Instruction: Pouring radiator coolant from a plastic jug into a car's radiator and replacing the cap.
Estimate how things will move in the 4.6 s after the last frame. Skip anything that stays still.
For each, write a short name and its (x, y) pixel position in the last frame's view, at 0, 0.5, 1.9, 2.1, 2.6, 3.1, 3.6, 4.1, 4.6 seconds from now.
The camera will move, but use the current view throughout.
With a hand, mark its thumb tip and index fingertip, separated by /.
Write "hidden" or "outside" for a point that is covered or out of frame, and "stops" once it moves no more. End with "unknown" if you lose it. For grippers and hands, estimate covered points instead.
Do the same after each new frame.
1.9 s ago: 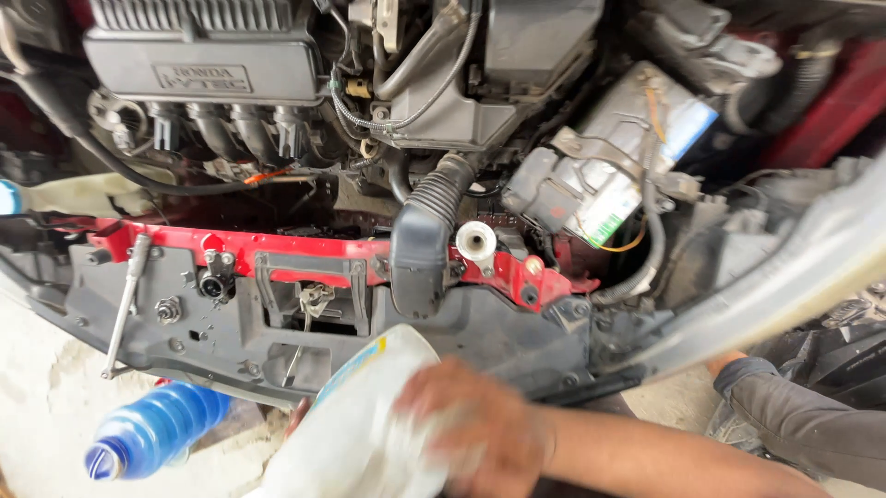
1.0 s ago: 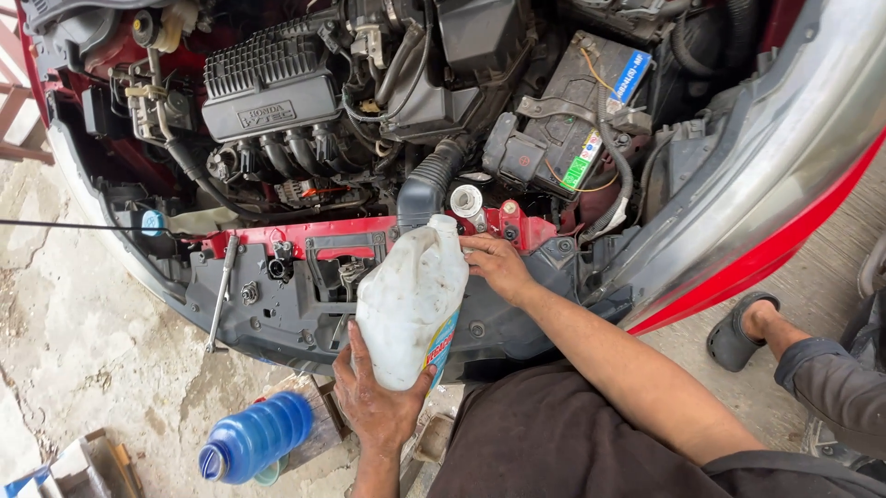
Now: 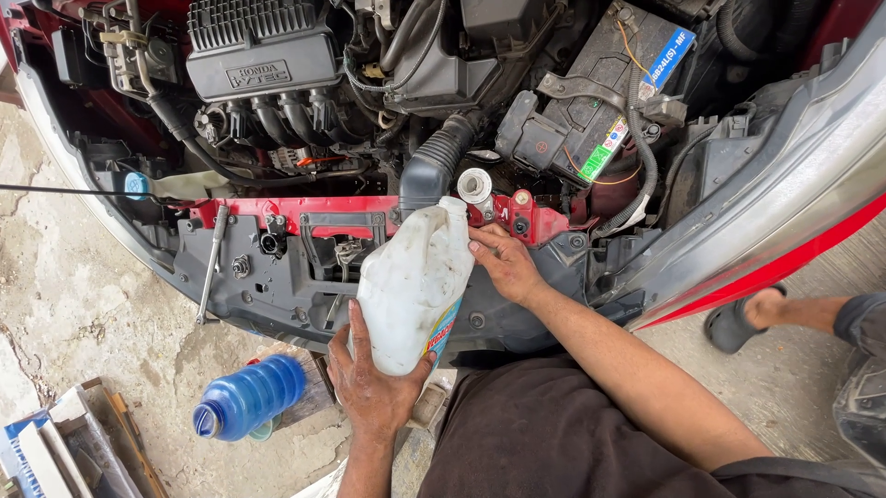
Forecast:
white plastic coolant jug: (414, 288) (414, 286) (415, 286) (415, 285) (415, 284) (415, 283) (416, 283) (407, 304) (452, 391)
small white jug cap: hidden hidden hidden hidden hidden hidden hidden (497, 247) (506, 350)
left hand: (432, 352)/(349, 304) (430, 351)/(350, 301) (429, 352)/(350, 297) (429, 353)/(350, 297) (425, 352)/(352, 294) (426, 349)/(351, 293) (425, 349)/(351, 293) (431, 379)/(332, 341) (457, 444)/(368, 426)
right hand: (470, 246)/(460, 229) (472, 245)/(460, 229) (474, 245)/(461, 230) (473, 245)/(461, 230) (473, 245)/(461, 231) (473, 245)/(461, 230) (473, 245)/(462, 230) (500, 265)/(479, 226) (505, 368)/(494, 320)

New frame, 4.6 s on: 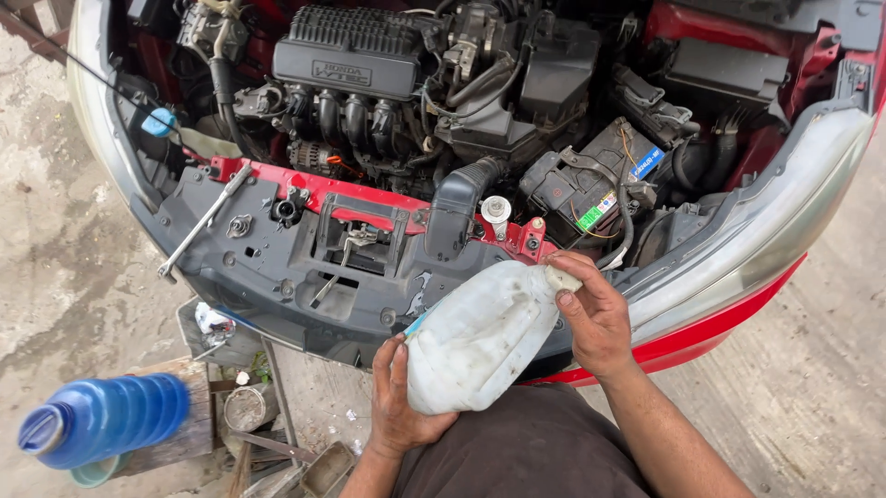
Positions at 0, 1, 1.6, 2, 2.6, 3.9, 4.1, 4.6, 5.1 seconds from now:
white plastic coolant jug: (480, 336) (420, 356) (427, 302) (446, 285) (458, 267) (462, 262) stops
small white jug cap: (562, 279) (550, 338) (614, 302) hidden hidden hidden hidden hidden hidden
left hand: (463, 399)/(401, 348) (408, 423)/(343, 350) (430, 371)/(359, 302) (456, 348)/(388, 289) (464, 328)/(405, 259) (471, 323)/(408, 255) stops
right hand: (562, 290)/(554, 258) (545, 354)/(547, 320) (596, 291)/(601, 297) (583, 266)/(594, 272) stops

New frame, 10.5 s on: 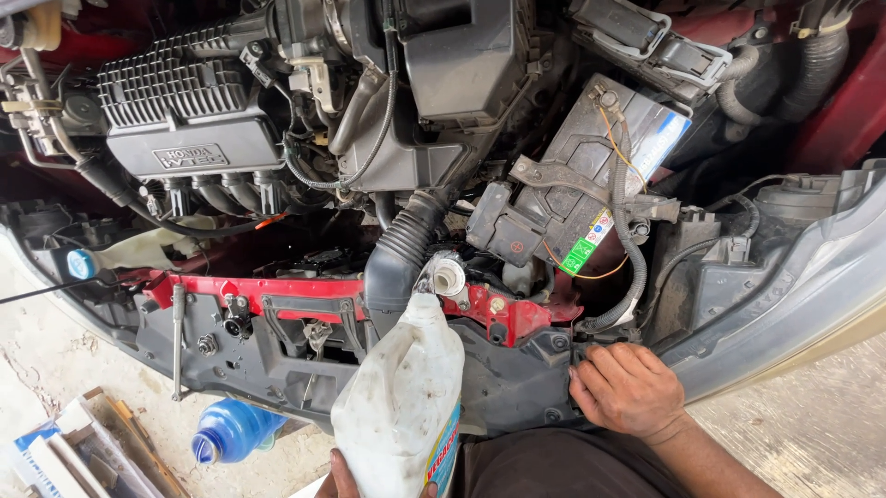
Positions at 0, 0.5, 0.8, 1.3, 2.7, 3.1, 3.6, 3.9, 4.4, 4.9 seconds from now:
white plastic coolant jug: (401, 401) (406, 410) (408, 412) (407, 414) (412, 414) (411, 414) (370, 447) (366, 427) (367, 402) (366, 397)
left hand: (428, 477)/(330, 457) (437, 484)/(339, 453) (443, 486)/(343, 453) (442, 493)/(340, 450) (442, 486)/(342, 446) (446, 482)/(341, 449) outside (418, 490)/outside (429, 459)/(360, 449) (437, 461)/(314, 488)
right hand: (573, 367)/(592, 375) (573, 366)/(588, 375) (571, 368)/(590, 378) (572, 369)/(591, 378) (572, 370)/(591, 373) (612, 329)/(637, 332) (622, 290)/(649, 297) (623, 287)/(648, 297) (629, 282)/(657, 301) (626, 286)/(655, 302)

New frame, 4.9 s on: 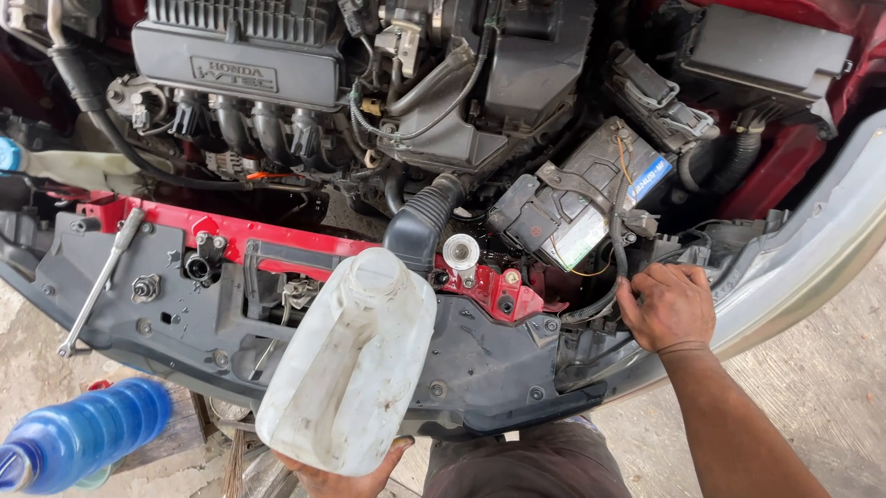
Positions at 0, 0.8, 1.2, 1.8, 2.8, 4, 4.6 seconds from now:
white plastic coolant jug: (349, 362) (388, 370) (407, 375) (410, 364) stops
left hand: (406, 444)/(279, 450) (414, 457)/(303, 420) (430, 455)/(335, 401) (422, 443)/(343, 383) (429, 442)/(351, 382) (427, 442)/(349, 375) (430, 442)/(352, 374)
right hand: (619, 278)/(636, 297) (617, 277)/(625, 267) (623, 277)/(627, 276) (627, 277)/(628, 278) (629, 276)/(631, 281) stops

